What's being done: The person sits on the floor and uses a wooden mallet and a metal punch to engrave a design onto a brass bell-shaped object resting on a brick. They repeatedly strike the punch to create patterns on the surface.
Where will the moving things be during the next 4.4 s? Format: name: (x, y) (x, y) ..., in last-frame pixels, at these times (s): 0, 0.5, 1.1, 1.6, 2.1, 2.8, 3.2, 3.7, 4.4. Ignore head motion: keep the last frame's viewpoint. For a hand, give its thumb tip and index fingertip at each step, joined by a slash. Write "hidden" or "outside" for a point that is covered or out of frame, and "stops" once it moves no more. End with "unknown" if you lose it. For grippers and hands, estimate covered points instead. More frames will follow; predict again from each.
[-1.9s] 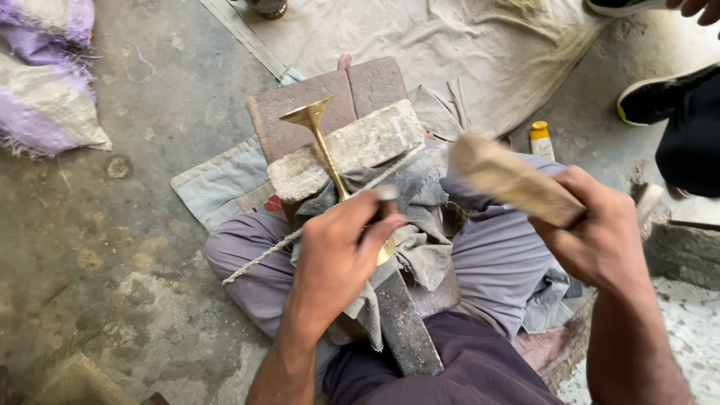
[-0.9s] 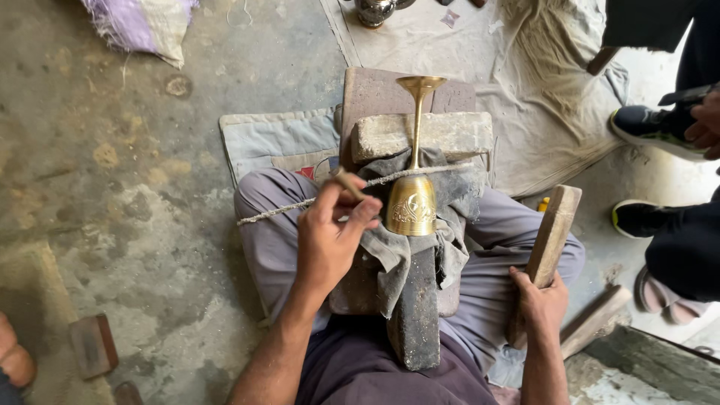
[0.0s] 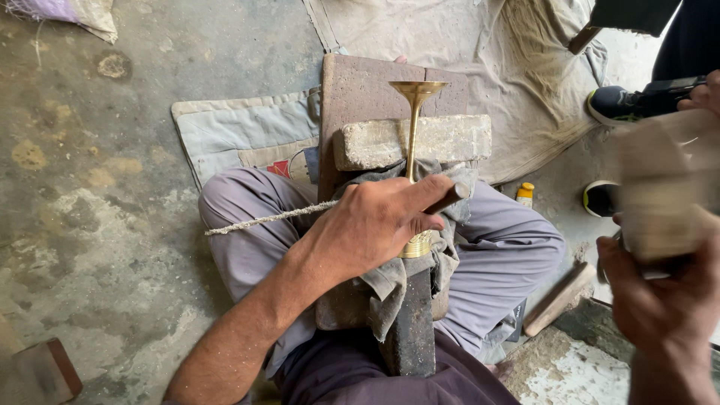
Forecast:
wooden mallet stick: (664, 208) (607, 202) (631, 193) (682, 184) (556, 197) (564, 168) (564, 155) (576, 158) (468, 194)
metal engraving punch: (446, 201) (438, 200) (448, 200) (430, 202) (426, 207) (438, 208) (435, 206) (436, 214) (429, 221)
left hand: (445, 228)/(453, 180) (442, 227)/(447, 184) (457, 227)/(445, 192) (446, 226)/(435, 190) (442, 222)/(437, 191) (446, 235)/(445, 190) (442, 236)/(437, 196) (443, 238)/(438, 201) (440, 241)/(430, 209)
right hand: (598, 238)/(648, 213) (615, 229)/(645, 185) (619, 239)/(642, 213) (603, 228)/(620, 212) (625, 219)/(630, 177) (553, 231)/(582, 214) (521, 226)/(539, 199) (523, 227)/(531, 218) (548, 214)/(547, 205)

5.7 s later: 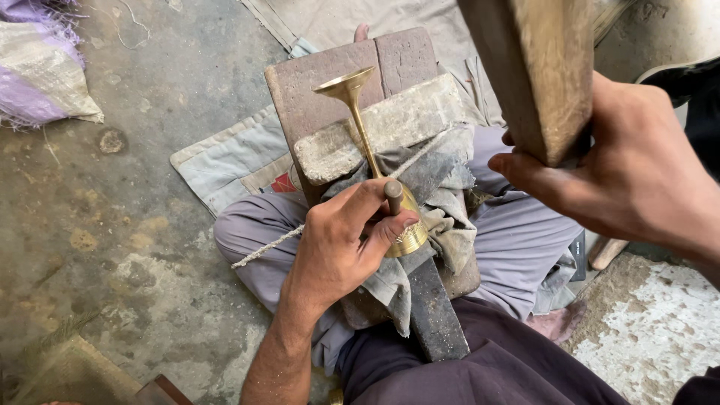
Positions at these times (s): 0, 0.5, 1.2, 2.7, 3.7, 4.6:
wooden mallet stick: (538, 84) (439, 90) (457, 148) (440, 168) (444, 169) (447, 177)
left hand: (416, 222)/(400, 194) (411, 225)/(394, 198) (409, 225)/(389, 203) (408, 238)/(384, 199) (401, 239)/(374, 198) (420, 243)/(404, 217)
right hand: (510, 170)/(525, 116) (513, 157)/(526, 130) (535, 138)/(527, 99) (536, 137)/(515, 108) (551, 143)/(532, 107) (559, 169)/(559, 140)

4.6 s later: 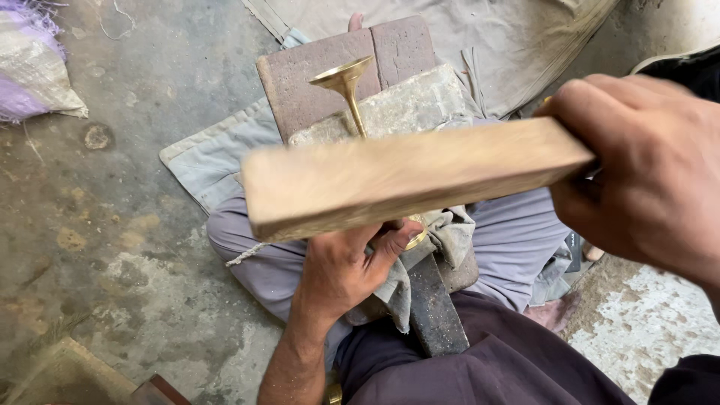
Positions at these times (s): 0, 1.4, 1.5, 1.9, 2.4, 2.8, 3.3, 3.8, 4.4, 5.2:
wooden mallet stick: (444, 171) (613, 118) (633, 104) (548, 146) (544, 142) (525, 136) (532, 140) (649, 49) (636, 41) (607, 43)
metal engraving punch: hidden (442, 164) (445, 165) (441, 165) (436, 165) (433, 166) (430, 172) (426, 163) (421, 159) (413, 161)
left hand: (417, 238)/(401, 212) (439, 199)/(434, 154) (440, 199)/(437, 156) (432, 197)/(436, 157) (429, 196)/(430, 156) (434, 196)/(431, 152) (428, 199)/(420, 161) (431, 198)/(416, 159) (428, 194)/(415, 153) (426, 199)/(408, 160)
right hand: (559, 161)/(560, 132) (574, 186)/(596, 154) (580, 187)/(609, 151) (578, 179)/(596, 144) (585, 178)/(600, 145) (586, 166)/(591, 137) (584, 161)/(596, 134) (559, 142)/(565, 127) (555, 150)/(595, 101) (560, 135)/(575, 94)

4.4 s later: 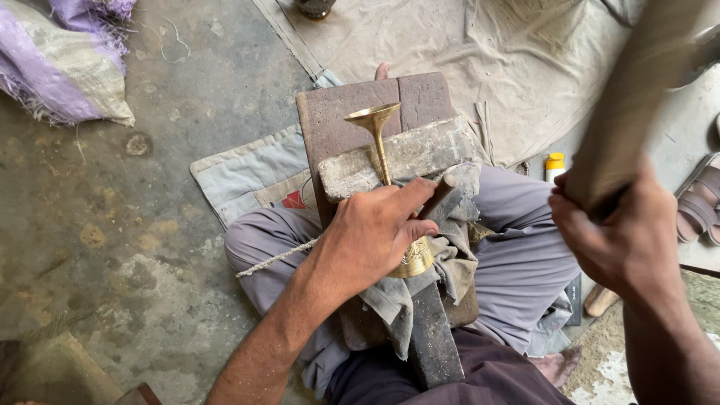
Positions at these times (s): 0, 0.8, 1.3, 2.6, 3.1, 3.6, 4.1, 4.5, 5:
wooden mallet stick: (628, 118) (601, 118) (519, 163) (516, 142) (519, 104) (522, 66) (507, 80) (501, 58) (490, 54)
metal engraving punch: (434, 199) (427, 200) (421, 202) (415, 197) (411, 192) (407, 190) (404, 190) (399, 191) (391, 193)
left hand: (438, 231)/(429, 193) (436, 235)/(422, 198) (434, 230)/(416, 198) (432, 225)/(412, 195) (430, 220)/(407, 190) (426, 216)/(406, 184) (423, 215)/(402, 185) (421, 213)/(400, 189) (413, 214)/(393, 197)
right hand: (556, 204)/(593, 164) (560, 190)/(574, 157) (578, 174)/(571, 152) (588, 143)/(580, 130) (567, 152)/(570, 122) (536, 148)/(542, 91) (571, 144)/(570, 104) (529, 133)/(535, 90) (523, 124)/(537, 88)

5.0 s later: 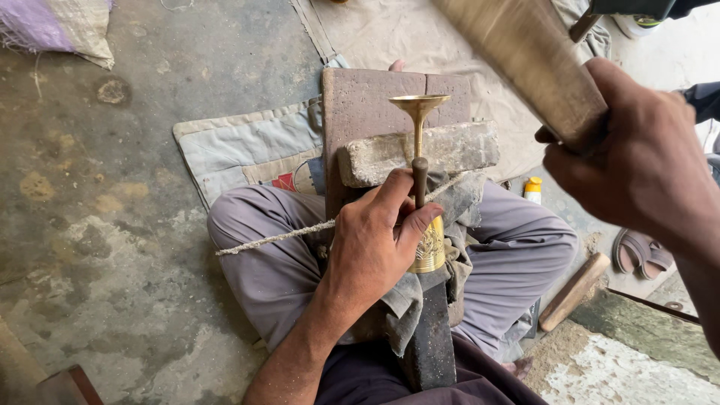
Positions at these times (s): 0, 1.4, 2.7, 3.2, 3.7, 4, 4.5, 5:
wooden mallet stick: (538, 68) (491, 130) (464, 150) (464, 152) (411, 65) (598, 172) (511, 253) (540, 237)
metal engraving punch: (420, 187) (409, 195) (403, 207) (401, 207) (392, 215) (345, 220) (293, 260) (345, 223)
left hand: (440, 211)/(420, 191) (435, 213)/(410, 201) (428, 220)/(404, 207) (428, 223)/(403, 218) (422, 224)/(398, 226) (376, 225)/(357, 224) (318, 263)/(300, 254) (373, 231)/(352, 215)
right hand: (555, 140)/(575, 108) (576, 118)/(568, 109) (559, 133)/(547, 127) (561, 138)/(551, 132) (563, 129)/(561, 112) (605, 195)/(641, 176) (525, 272)/(532, 256) (511, 272)/(538, 256)

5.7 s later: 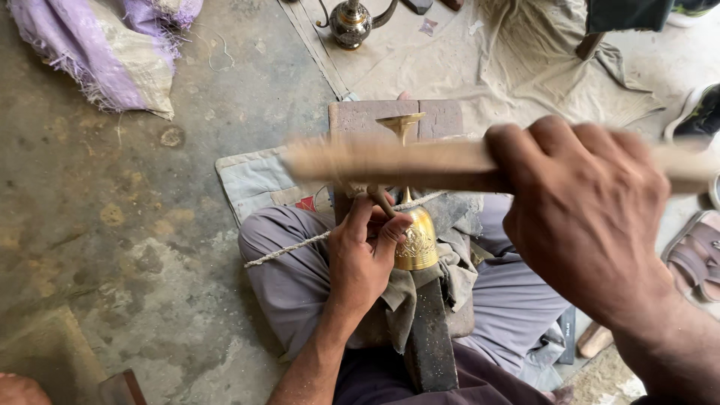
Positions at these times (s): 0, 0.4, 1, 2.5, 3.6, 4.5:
wooden mallet stick: (489, 165) (417, 133) (376, 73) (522, 282) (522, 282) hidden
metal engraving punch: (384, 205) (378, 208) (353, 243) (491, 341) (454, 232) (455, 215)
left hand: (409, 216)/(393, 206) (405, 216)/(388, 212) (375, 248)/(364, 243) (473, 353)/(459, 333) (395, 316)/(379, 256) (394, 301)/(376, 244)
right hand: (516, 150)/(521, 133) (491, 129)/(490, 121) (400, 137)/(421, 101) (484, 347)/(458, 317) (430, 237)/(431, 232) (434, 215)/(434, 217)

